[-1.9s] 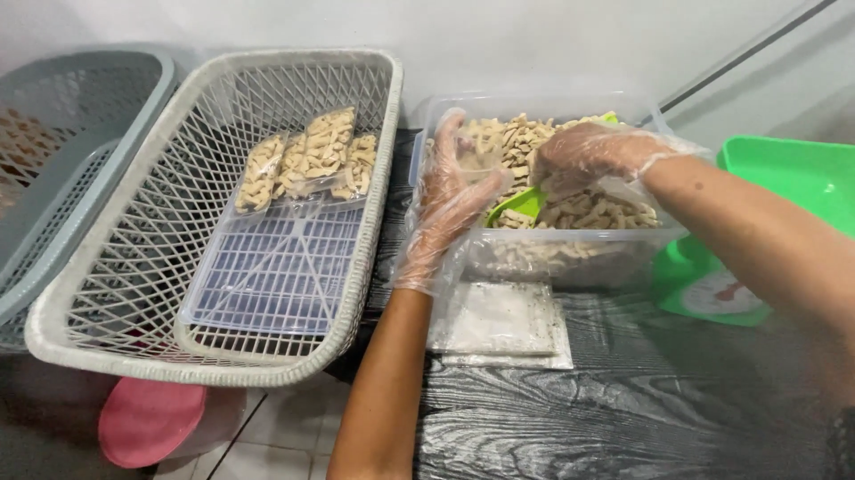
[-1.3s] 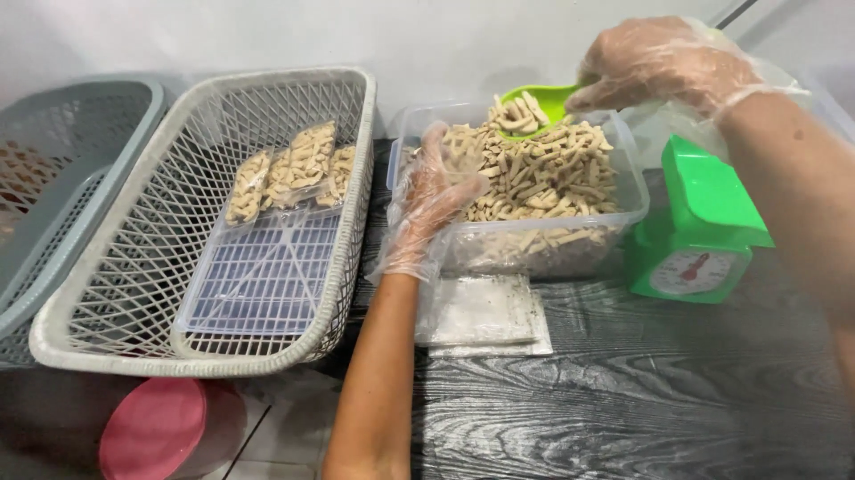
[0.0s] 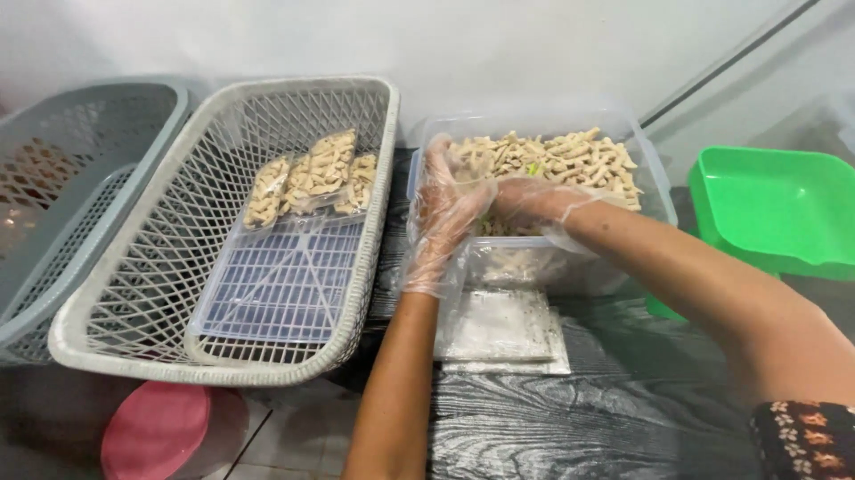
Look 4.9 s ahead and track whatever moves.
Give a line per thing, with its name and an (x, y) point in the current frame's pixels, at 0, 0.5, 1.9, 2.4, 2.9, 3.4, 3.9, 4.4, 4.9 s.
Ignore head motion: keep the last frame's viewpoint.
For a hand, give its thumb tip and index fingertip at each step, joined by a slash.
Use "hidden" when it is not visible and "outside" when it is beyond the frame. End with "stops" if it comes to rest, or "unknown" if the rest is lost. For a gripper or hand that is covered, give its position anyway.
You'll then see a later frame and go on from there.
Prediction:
lime green plastic scoop: (532, 172) (521, 212) (564, 112) (520, 114) (528, 103) (519, 168) (494, 212) (539, 207) (590, 128)
left hand: (497, 174)/(450, 134) (491, 183)/(460, 137) (498, 200)/(476, 144) (498, 199)/(479, 145) (491, 191)/(472, 144) (486, 176)/(452, 140) (483, 179)/(452, 138) (487, 180)/(450, 137) (494, 188)/(463, 142)
right hand: (544, 195)/(525, 190) (551, 195)/(533, 198) (576, 111)/(599, 110) (538, 104)/(575, 113) (563, 83)/(575, 85) (504, 208)/(497, 208) (504, 207)/(513, 226) (570, 190)/(546, 189) (613, 128)/(601, 127)

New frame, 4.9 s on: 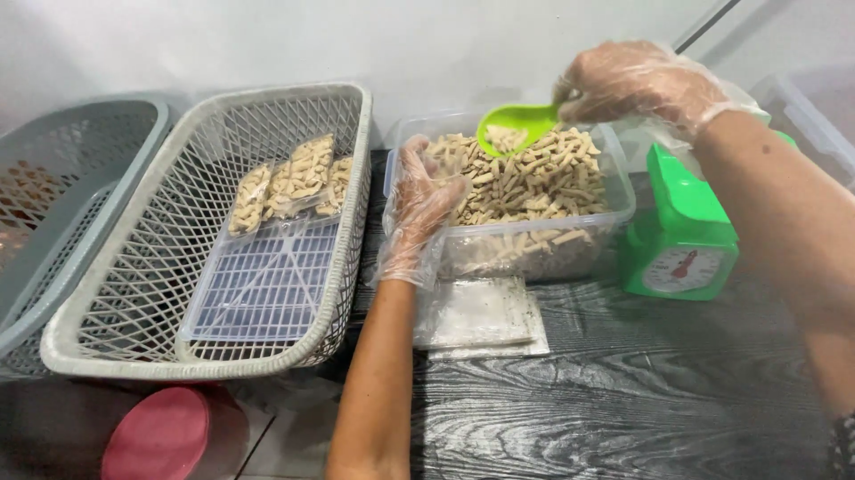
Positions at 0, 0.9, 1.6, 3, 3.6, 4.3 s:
lime green plastic scoop: (540, 120) hidden (484, 206) (493, 141) (503, 226) (503, 226)
small clear plastic bag of snack sticks: (442, 167) (434, 165) (435, 168) (434, 169) (443, 164) (496, 156)
left hand: (462, 183)/(431, 142) (460, 165)/(416, 130) (455, 172)/(417, 132) (464, 182)/(428, 146) (464, 170)/(427, 137) (525, 203)/(481, 122)
right hand: (565, 120)/(557, 120) (481, 194)/(473, 196) (513, 187)/(498, 195) (519, 123)/(533, 132) (464, 145)/(459, 137) (547, 125)/(546, 136)

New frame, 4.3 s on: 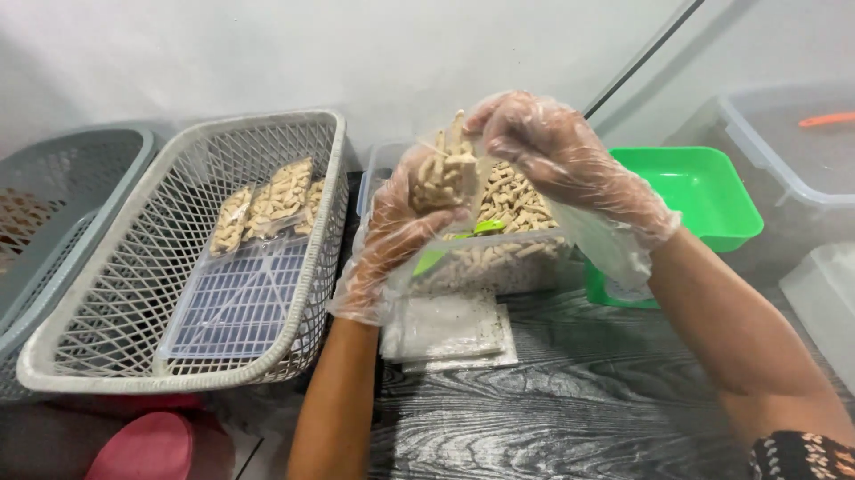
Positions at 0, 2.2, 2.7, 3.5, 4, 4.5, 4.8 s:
small clear plastic bag of snack sticks: (445, 173) (502, 331) (473, 317) (480, 339) (486, 351) (491, 361) (492, 363)
left hand: (475, 216)/(435, 143) (511, 364)/(510, 314) (497, 342)/(470, 291) (510, 368)/(501, 320) (514, 363)/(507, 321) stops
right hand: (485, 145)/(486, 155) (551, 290)/(536, 290) (484, 233)/(476, 212) (501, 334)/(488, 332) (498, 338)/(495, 330) (503, 336)/(495, 334) (503, 336)/(503, 339)

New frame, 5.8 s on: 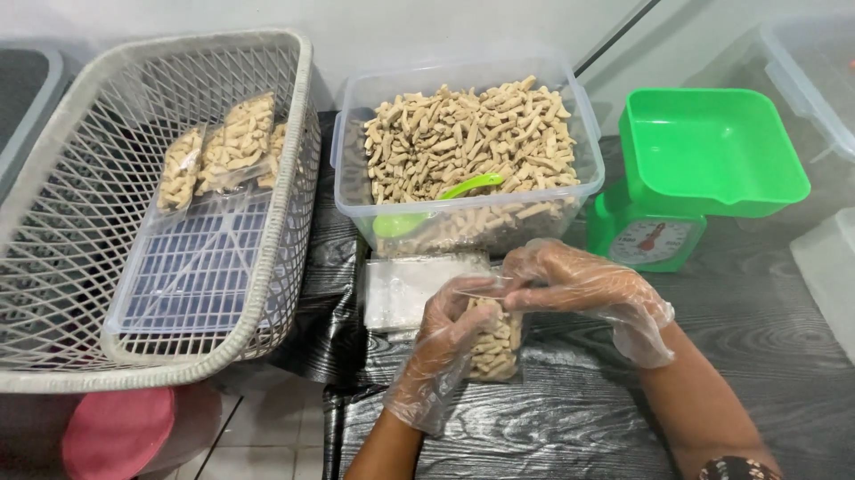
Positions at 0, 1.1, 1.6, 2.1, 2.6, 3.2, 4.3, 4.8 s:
small clear plastic bag of snack sticks: (493, 333) (504, 309) (690, 181) (735, 163) (729, 168) (729, 168) (724, 153) (755, 109)
left hand: (493, 311)/(491, 284) (506, 314)/(491, 267) (641, 185)/(636, 159) (709, 156)/(685, 149) (670, 197)/(684, 162) (661, 199)/(678, 168) (632, 207)/(645, 177) (592, 228)/(577, 178)
right hand: (502, 304)/(506, 314) (517, 257)/(512, 227) (764, 153)/(773, 142) (777, 172)/(790, 163) (771, 213)/(781, 184) (760, 213)/(773, 184) (757, 166)/(765, 158) (832, 95)/(838, 108)

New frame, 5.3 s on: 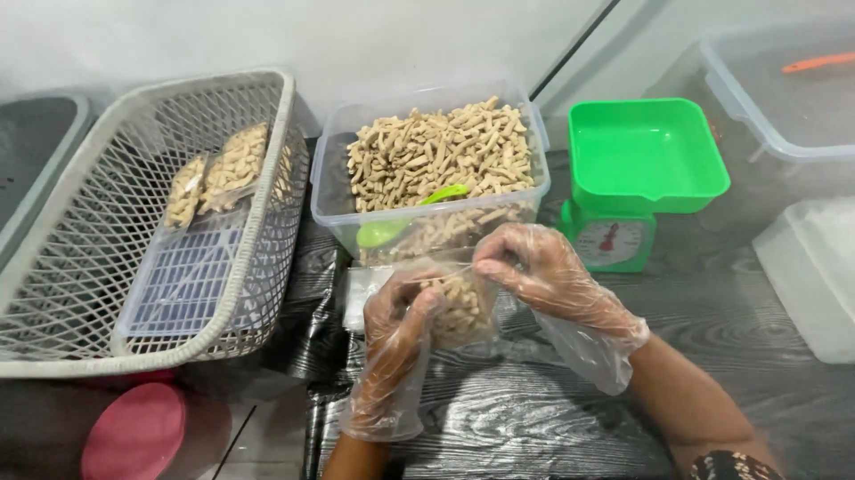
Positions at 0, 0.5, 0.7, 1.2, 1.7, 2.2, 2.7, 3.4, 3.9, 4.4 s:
small clear plastic bag of snack sticks: (457, 305) (463, 309) (462, 315) (454, 336) (452, 326) (443, 323) (317, 295) (115, 149) (155, 138) (163, 162)
left hand: (440, 290)/(445, 277) (437, 292)/(444, 286) (433, 296)/(443, 289) (419, 305)/(434, 312) (415, 302)/(423, 310) (447, 339)/(432, 299) (314, 340)/(286, 259) (68, 153)/(47, 141) (143, 159)/(134, 140) (124, 168)/(116, 149)
right hand: (480, 261)/(481, 264) (477, 274)/(483, 277) (475, 278)/(483, 281) (465, 292)/(472, 303) (461, 290)/(470, 303) (459, 285)/(463, 291) (367, 251)/(367, 260) (127, 111)/(137, 117) (171, 133)/(181, 130) (226, 176)/(236, 163)

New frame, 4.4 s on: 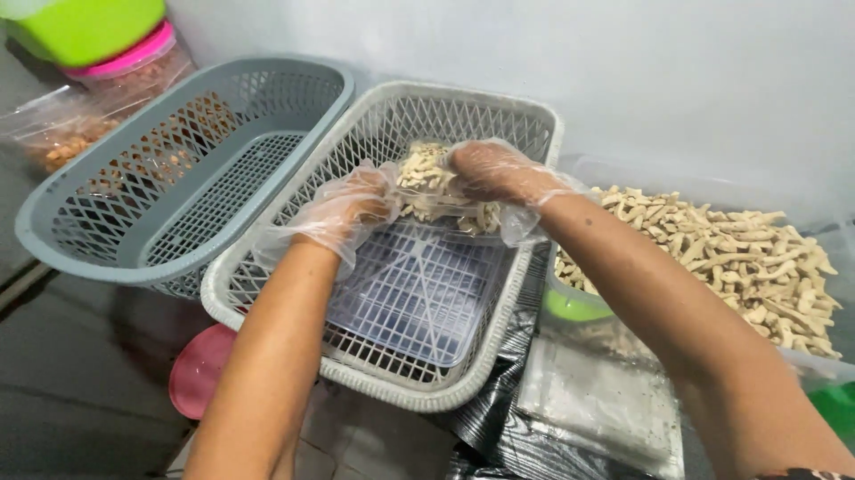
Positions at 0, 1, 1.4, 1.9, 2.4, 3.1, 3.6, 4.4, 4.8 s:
lime green plastic scoop: (588, 305) (588, 305) (588, 305) (588, 305) (588, 305) (588, 305) (614, 291) (659, 265) (628, 284)
small empty clear plastic bag: hidden (612, 404) (613, 403) (668, 432) (757, 461) (844, 334) (647, 232) (642, 224) (636, 231)
left hand: (424, 180)/(413, 155) (584, 430)/(582, 390) (581, 428)/(537, 381) (702, 473)/(549, 338) outside/(728, 382) outside (674, 260)/(649, 182) (677, 256)/(635, 178) (665, 264)/(631, 185)
right hand: (457, 198)/(467, 187) (642, 442)/(621, 388) (666, 391)/(665, 393) (689, 469)/(701, 458) (803, 463)/(824, 441) outside (658, 293)/(642, 270) (619, 278)/(622, 280) (624, 299)/(625, 283)

